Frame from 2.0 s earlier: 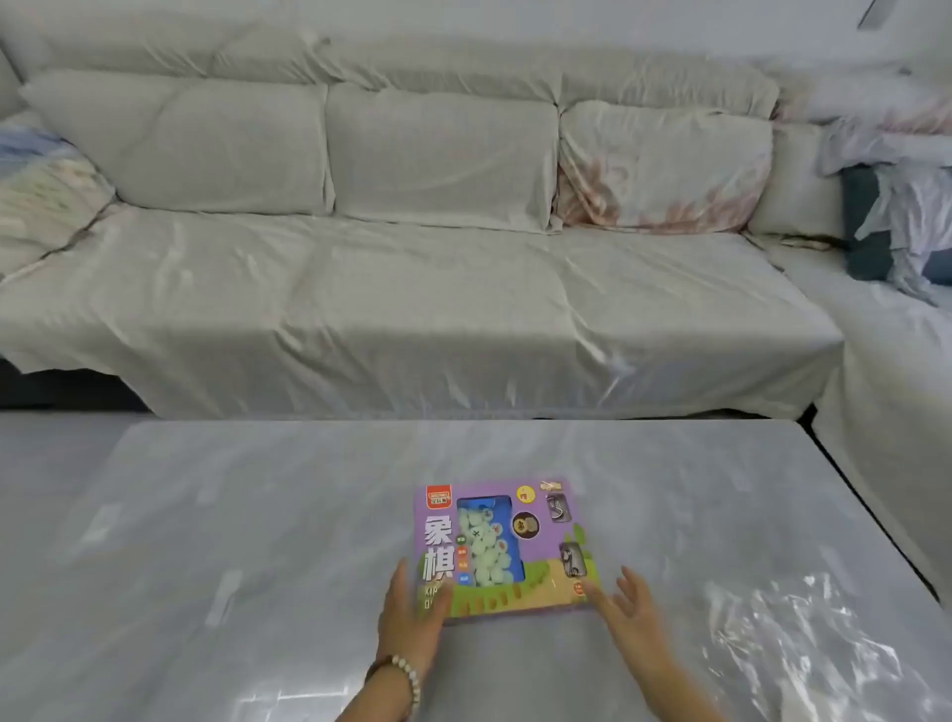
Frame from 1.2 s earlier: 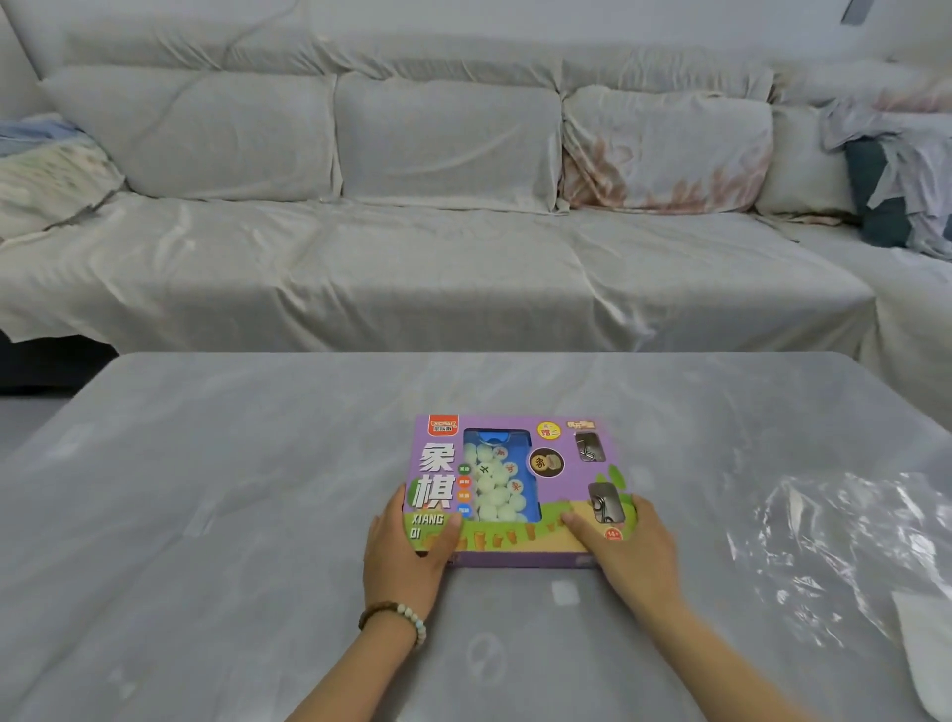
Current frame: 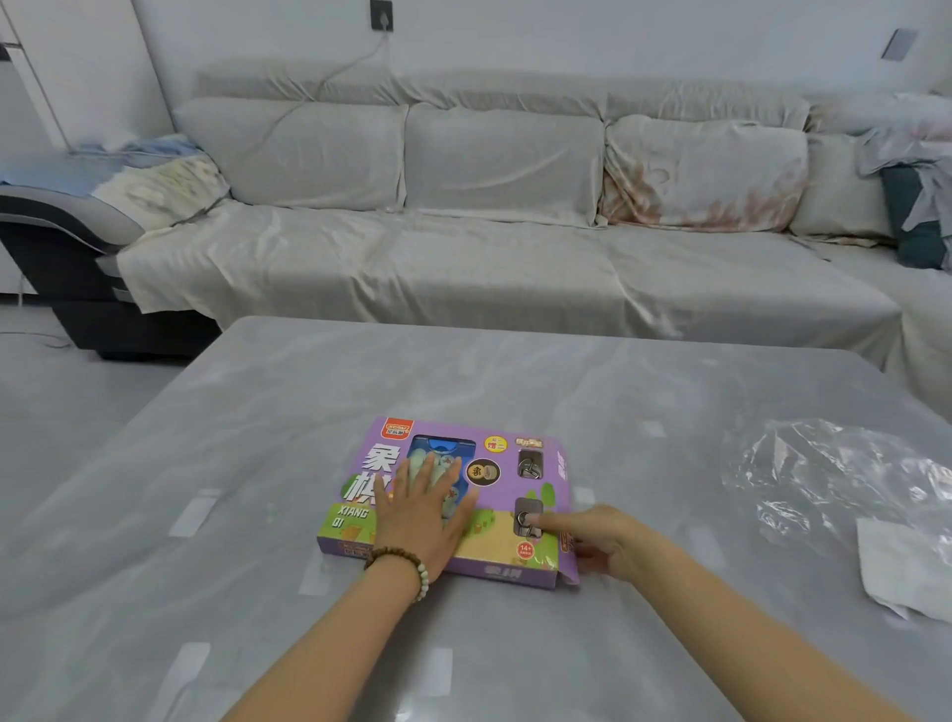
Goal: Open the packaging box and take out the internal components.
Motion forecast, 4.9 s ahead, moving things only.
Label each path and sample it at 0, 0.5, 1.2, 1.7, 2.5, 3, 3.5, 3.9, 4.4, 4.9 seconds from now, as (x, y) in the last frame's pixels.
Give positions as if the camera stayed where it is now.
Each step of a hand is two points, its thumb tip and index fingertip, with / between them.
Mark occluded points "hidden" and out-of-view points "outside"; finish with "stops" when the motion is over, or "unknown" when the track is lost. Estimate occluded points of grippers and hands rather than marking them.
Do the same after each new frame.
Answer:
purple cardboard chess box: (451, 497) (457, 496) (474, 494) (425, 487) (454, 398) (633, 394) (741, 370) (751, 363) (744, 368) (744, 368)
clear plastic packaging tray: hidden (608, 531) (645, 529) (672, 534) (654, 526) (654, 526) (654, 526) (654, 526) (649, 547) (544, 536)
blue chess case with clear lid: (443, 475) (474, 489) (612, 506) (651, 521) (639, 517) (639, 517) (639, 517) (639, 517) (628, 530) (525, 524)
twisted metal ring puzzle: (530, 464) (596, 476) (677, 496) (737, 509) (733, 507) (733, 507) (733, 507) (733, 507) (670, 499) (605, 491)
looped metal puzzle piece: (528, 515) (600, 531) (687, 550) (762, 566) (752, 568) (746, 570) (746, 570) (746, 570) (738, 589) (680, 575)
double-loop metal puzzle pin: hidden hidden hidden (774, 579) (680, 574) (628, 571) stops
white chessboard sheet with red grid: hidden hidden (639, 492) (702, 518) (700, 514) (700, 514) (700, 514) (700, 514) (683, 524) (576, 513)
handful of pale green chess pieces: hidden hidden hidden (643, 505) (625, 529) (625, 529) (625, 529) (625, 529) (618, 539) (517, 531)
left hand: (470, 485)/(453, 448) (475, 490)/(448, 444) (543, 511)/(528, 464) (497, 498)/(483, 456) (363, 405)/(345, 392) (585, 370)/(604, 386) (650, 381)/(640, 378) (652, 393)/(642, 391) (633, 497)/(614, 449) (522, 492)/(510, 448)
right hand: (523, 527)/(539, 531) (602, 509)/(627, 539) (630, 538)/(618, 484) (589, 534)/(581, 479) (549, 394)/(546, 382) (675, 384)/(665, 374) (723, 392)/(721, 373) (713, 381)/(709, 359) (688, 480)/(677, 463) (582, 497)/(597, 478)

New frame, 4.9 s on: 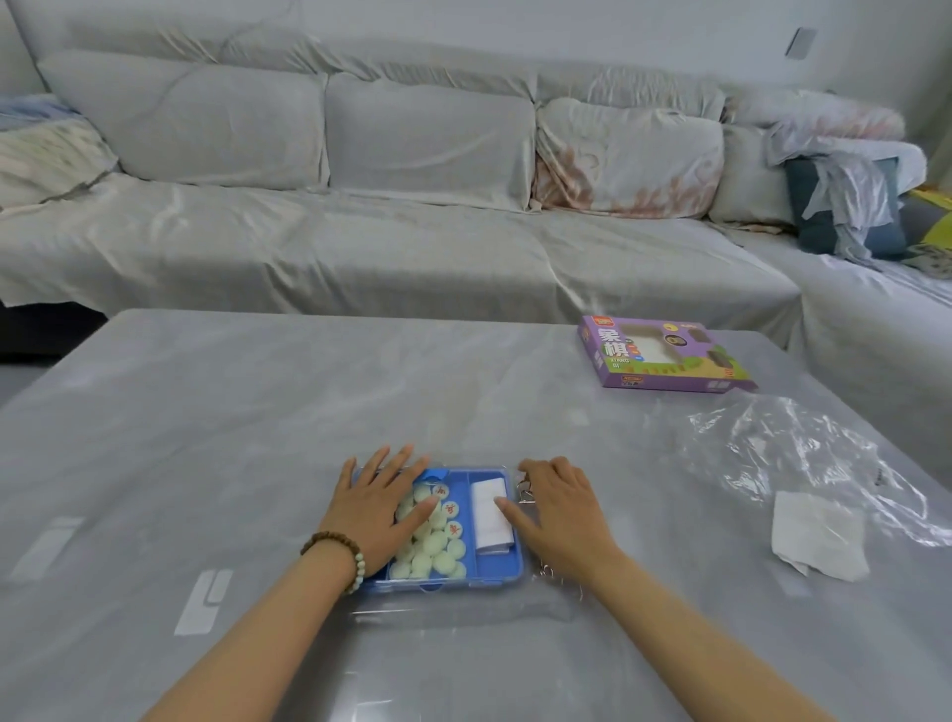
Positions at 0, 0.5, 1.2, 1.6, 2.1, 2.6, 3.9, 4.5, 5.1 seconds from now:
twisted metal ring puzzle: (525, 487) (532, 493) (614, 404) stops
looped metal puzzle piece: (598, 566) (538, 559) (538, 559) (538, 559) (538, 559) (544, 579) (609, 399) (612, 407) (612, 407)
handful of pale green chess pieces: (434, 536) (416, 511) stops
left hand: (433, 497)/(427, 447) (440, 490)/(427, 448) (533, 447)/(533, 441) (535, 447)/(534, 445) (499, 501)/(488, 458) (487, 503)/(478, 462) (532, 443)/(532, 445) (508, 498)/(503, 457) (499, 502)/(498, 461)
right hand: (499, 496)/(518, 473) (517, 492)/(521, 505) (608, 393)/(606, 404) (609, 393)/(619, 390) (531, 592)/(535, 565) (520, 587)/(535, 576) (602, 398)/(610, 394) (544, 573)/(533, 558) (539, 578)/(533, 578)

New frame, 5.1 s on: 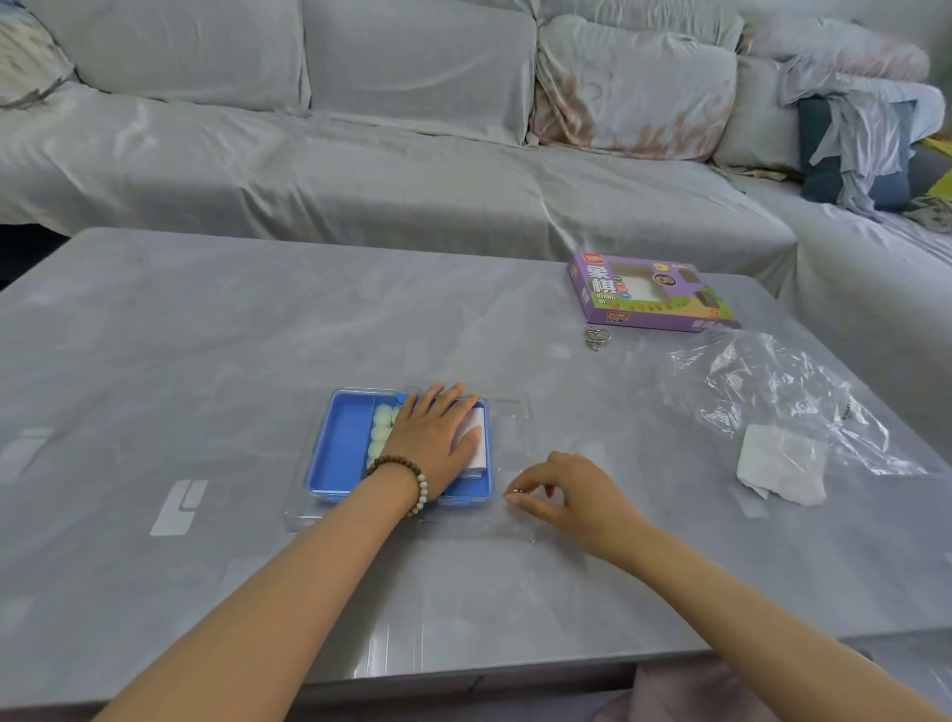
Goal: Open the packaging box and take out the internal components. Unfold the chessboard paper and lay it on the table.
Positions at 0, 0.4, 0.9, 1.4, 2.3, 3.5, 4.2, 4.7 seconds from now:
blue chess case with clear lid: (403, 445) (403, 445) (403, 445) (419, 448) (405, 433) (231, 384) (221, 384) (221, 384)
double-loop metal puzzle pin: (515, 493) (579, 380) (597, 351) stops
small white instruction leaflet: hidden hidden hidden hidden hidden hidden (449, 435) (447, 458)
white chessboard sheet with red grid: (473, 442) (473, 442) (473, 442) (468, 446) (463, 429) (211, 424) stops
handful of pale green chess pieces: (382, 432) (382, 432) (382, 432) (403, 453) (403, 437) (229, 378) (219, 377) (219, 377)
left hand: (474, 424)/(475, 386) (491, 387)/(491, 366) (501, 384)/(502, 371) (413, 441)/(374, 376) (397, 438)/(326, 365) (204, 363)/(173, 339) (423, 424)/(429, 414) (441, 460)/(432, 433)
right hand: (508, 492)/(503, 493) (587, 367)/(588, 369) (600, 337)/(604, 342) (429, 408)/(426, 399) (395, 392)/(422, 368) (272, 361)/(290, 350) (447, 439)/(455, 410) (453, 461)/(460, 436)

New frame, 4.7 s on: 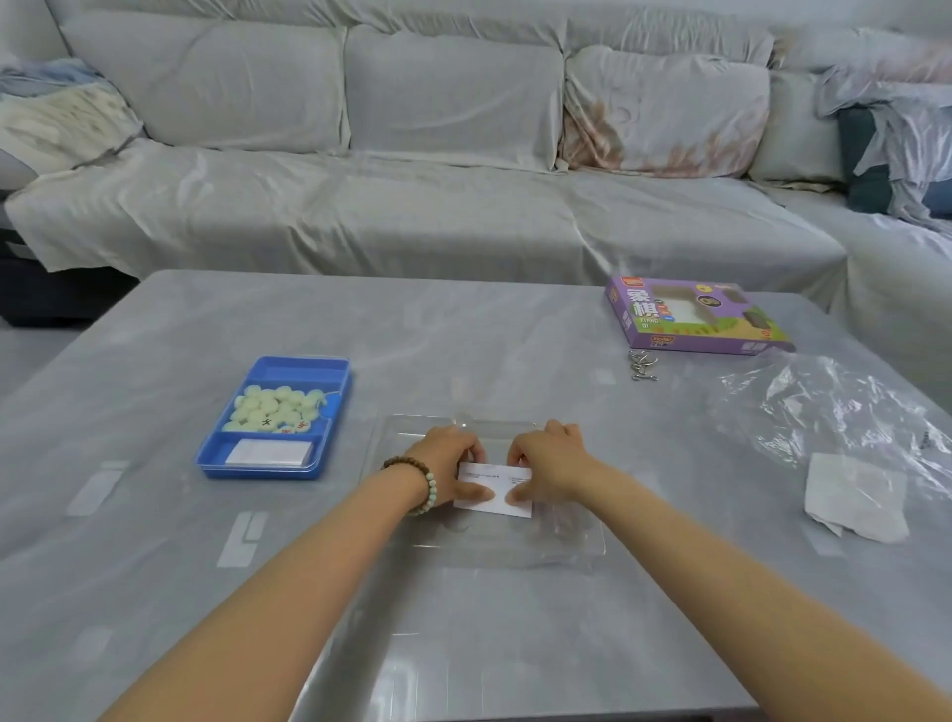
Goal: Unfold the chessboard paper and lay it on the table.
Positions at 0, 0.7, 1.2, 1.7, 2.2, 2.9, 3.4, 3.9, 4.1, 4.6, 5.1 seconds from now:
clear plastic packaging tray: (482, 490) (482, 490) (482, 490) (517, 478) (604, 446) (678, 448) (705, 433) stops
small white instruction leaflet: (495, 488) (703, 361) (688, 371) stops
white chessboard sheet with red grid: (269, 453) (269, 453) (269, 453) (269, 453) (269, 453) (269, 453) (269, 453) (282, 456) stops
left hand: (491, 491)/(481, 463) (560, 425)/(547, 415) (597, 415)/(574, 408) (486, 398)/(444, 376) (556, 400)/(506, 371) (663, 414)/(619, 380) (430, 403)/(388, 360) (312, 461)/(272, 399) (300, 465)/(273, 402) (302, 461)/(273, 405) (310, 458)/(278, 402)
right hand: (503, 492)/(508, 467) (723, 365)/(722, 358) (699, 367)/(718, 362) (615, 443)/(614, 436) (694, 421)/(710, 398) (727, 436)/(727, 406) (544, 411)/(538, 382) (317, 424)/(319, 404) (310, 420)/(321, 411) (300, 411)/(320, 415) (342, 419)/(357, 430)

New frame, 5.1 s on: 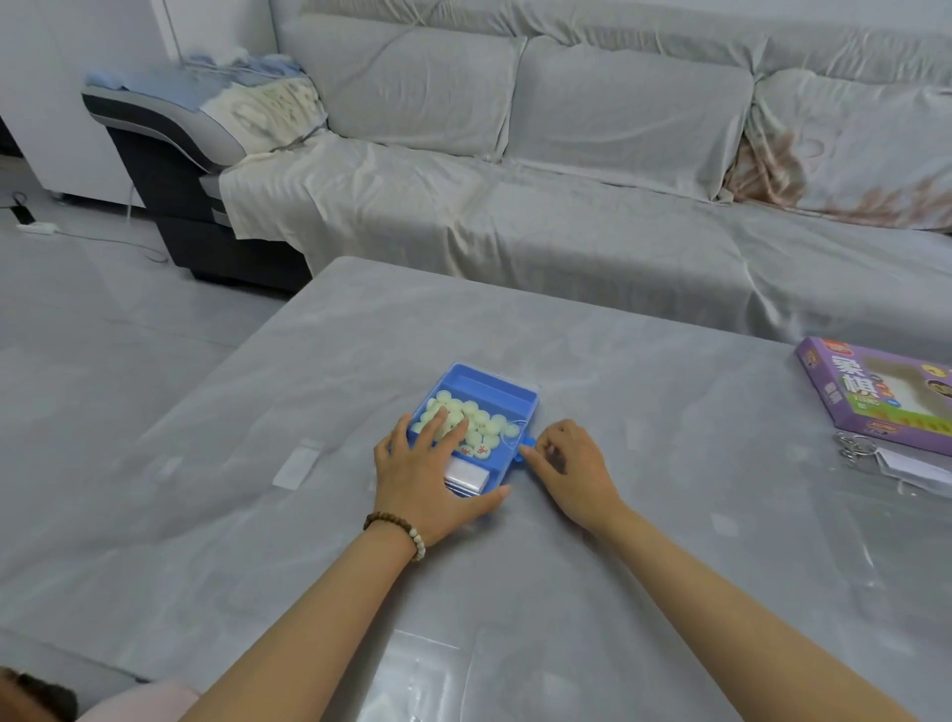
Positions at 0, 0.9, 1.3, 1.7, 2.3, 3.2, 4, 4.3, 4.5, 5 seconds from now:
blue chess case with clear lid: (470, 427) (553, 459) (415, 404) (376, 388) stops
white chessboard sheet with red grid: (466, 476) (554, 493) (416, 435) (387, 407) (482, 430) (557, 467) (578, 532) (607, 490) (604, 568) (571, 567)
handful of pale green chess pieces: (467, 424) (542, 444) (405, 396) (371, 381) stops
left hand: (506, 488)/(464, 415) (441, 418)/(400, 403) (305, 394)/(260, 389) (303, 366)/(270, 348) (476, 373)/(456, 421) (529, 393)/(529, 415) (616, 341)/(598, 404) (524, 315)/(498, 390) (496, 331)/(466, 396) (524, 381)/(522, 388)
right hand: (522, 446)/(539, 462) (578, 441)/(565, 432) (416, 376)/(409, 384) (396, 386)/(398, 386) (501, 459)/(500, 431) (608, 370)/(623, 351) (622, 359)/(581, 343) (718, 335)/(650, 365) (657, 382)/(620, 415) (621, 408)/(640, 366)

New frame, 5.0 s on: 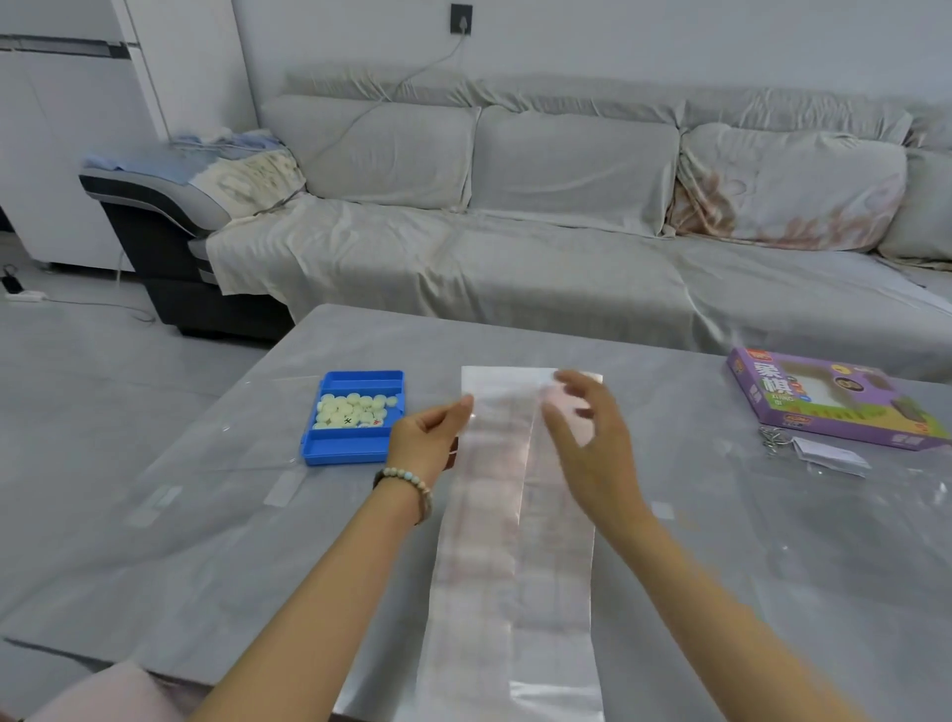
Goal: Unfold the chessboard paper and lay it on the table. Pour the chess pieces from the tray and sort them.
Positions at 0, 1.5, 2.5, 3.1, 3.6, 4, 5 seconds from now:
white chessboard sheet with red grid: (519, 543) (556, 531) (540, 459) stops
handful of pale green chess pieces: (353, 411) (353, 411) (353, 411) (344, 409) (345, 410) (345, 411) (328, 440)
left hand: (470, 392)/(471, 399) (532, 502)/(510, 456) (303, 435)/(291, 412) (304, 438)/(291, 411) (296, 437)/(290, 410) (294, 433)/(292, 411) (259, 425)/(267, 406)
right hand: (545, 405)/(559, 372) (567, 473)/(570, 445) (338, 401)/(348, 388) (323, 398)/(370, 393) (325, 408)/(360, 402) (329, 408)/(355, 403) (305, 433)/(320, 448)

